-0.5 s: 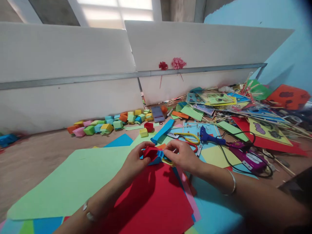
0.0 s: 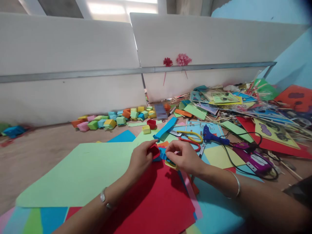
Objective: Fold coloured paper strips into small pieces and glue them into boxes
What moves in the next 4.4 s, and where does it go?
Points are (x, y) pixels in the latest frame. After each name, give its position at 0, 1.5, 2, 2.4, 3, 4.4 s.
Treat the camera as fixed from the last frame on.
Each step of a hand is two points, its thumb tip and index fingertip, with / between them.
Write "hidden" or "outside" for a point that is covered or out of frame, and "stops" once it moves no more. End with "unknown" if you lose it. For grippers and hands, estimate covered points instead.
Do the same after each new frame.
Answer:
yellow paper box with blue folded strip: (170, 162) hidden hidden hidden (161, 154) (161, 155)
small red paper box: (155, 151) (158, 153) (157, 154) (156, 156) (150, 147) (153, 156)
left hand: (149, 154)/(157, 142) (159, 158)/(163, 146) (160, 162)/(166, 149) (159, 162)/(166, 151) (152, 154)/(156, 145) (149, 162)/(160, 153)
right hand: (168, 154)/(167, 155) (162, 157)/(158, 156) (156, 159)/(159, 160) (156, 158)/(159, 159) (162, 160)/(156, 150) (165, 153)/(153, 151)

